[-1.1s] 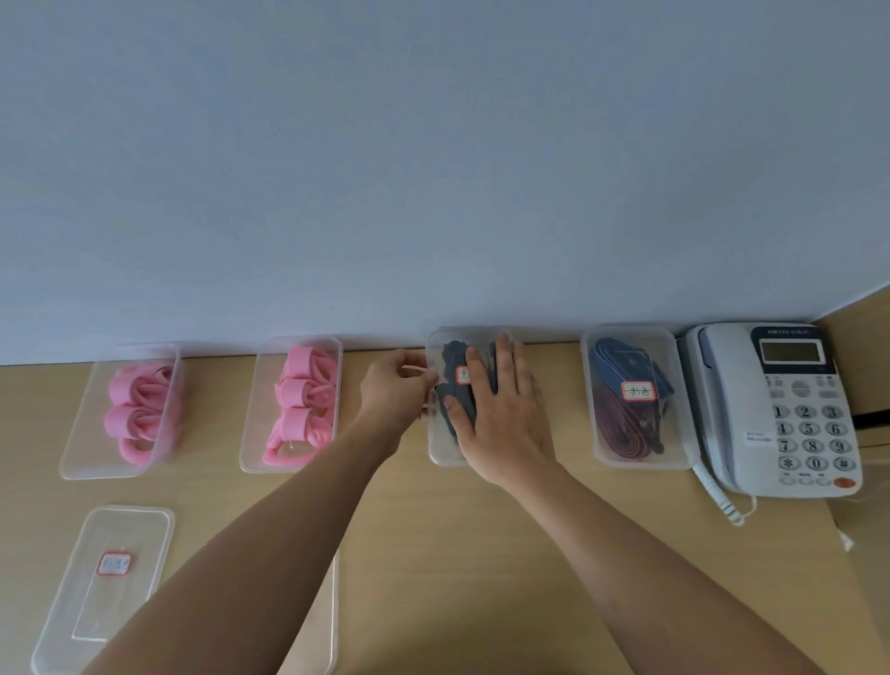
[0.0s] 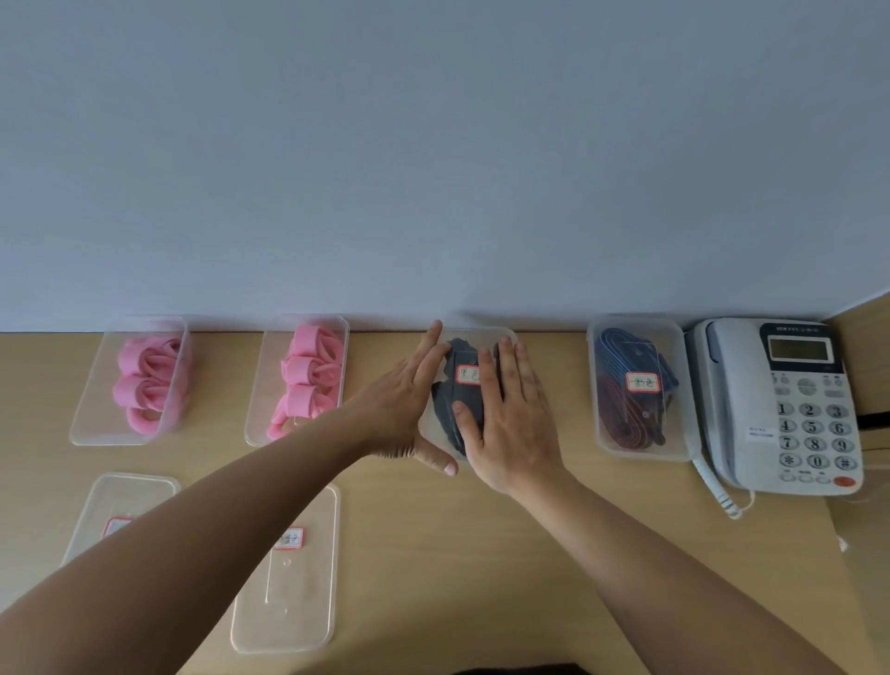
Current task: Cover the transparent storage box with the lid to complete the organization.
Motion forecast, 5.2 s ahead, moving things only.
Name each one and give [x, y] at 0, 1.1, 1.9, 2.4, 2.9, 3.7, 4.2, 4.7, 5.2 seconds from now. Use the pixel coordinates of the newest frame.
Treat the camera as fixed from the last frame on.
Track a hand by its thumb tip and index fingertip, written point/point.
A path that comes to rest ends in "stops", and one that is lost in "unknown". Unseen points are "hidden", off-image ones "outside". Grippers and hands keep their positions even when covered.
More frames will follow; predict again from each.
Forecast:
clear lid with red-edged label: [286, 568] [210, 606] [198, 433] [265, 380] [274, 404] [286, 407] [293, 406] [299, 390] [299, 390]
clear lid with red-edged label: [118, 522] [118, 522] [118, 522] [118, 522] [118, 522] [118, 522] [118, 522] [118, 522] [105, 553]
clear box of pink straps: [300, 383] [300, 383] [300, 383] [300, 383] [296, 407] [284, 413] [294, 412] [301, 394] [301, 394]
left hand: [460, 471]/[450, 333] [230, 499]/[224, 469] [213, 412]/[231, 417] [271, 372]/[268, 372] [269, 391]/[263, 391] [264, 402]/[269, 341] [283, 397]/[284, 348] [162, 403]/[155, 376] [71, 508]/[78, 485]
right hand: [462, 398]/[492, 351] [271, 556]/[308, 515] [216, 433]/[269, 371] [240, 388]/[292, 331] [263, 389]/[291, 340] [291, 411]/[337, 375] [304, 384]/[332, 346] [224, 408]/[236, 395] [124, 535]/[160, 484]

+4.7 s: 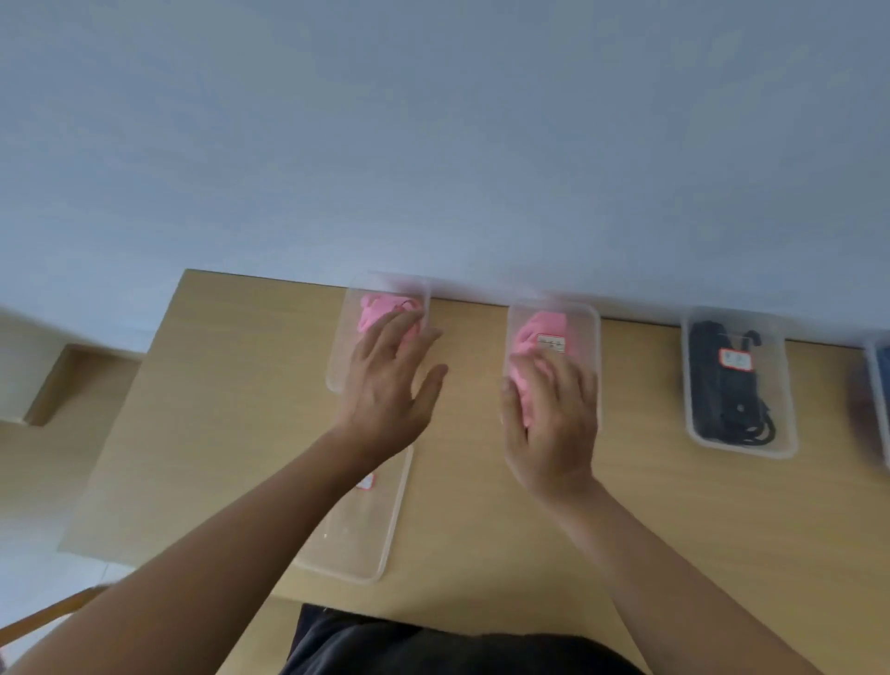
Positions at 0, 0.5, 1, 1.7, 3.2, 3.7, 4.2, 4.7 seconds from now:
clear lid with red-edged label: [357, 508] [343, 502] [302, 450] [375, 335] [373, 362] [364, 360] [356, 360] [369, 334]
clear box of pink straps: [381, 331] [381, 331] [381, 331] [381, 331] [379, 369] [372, 368] [365, 367] [378, 341]
left hand: [435, 362]/[426, 335] [313, 452]/[310, 430] [326, 466]/[302, 379] [409, 326]/[360, 286] [388, 343]/[384, 311] [374, 337]/[379, 311] [342, 416]/[344, 332] [354, 395]/[361, 306]
right hand: [520, 375]/[522, 364] [367, 486]/[401, 442] [351, 438]/[354, 425] [431, 346]/[419, 327] [415, 381]/[422, 372] [388, 340]/[410, 316] [354, 402]/[398, 343] [356, 381]/[408, 313]

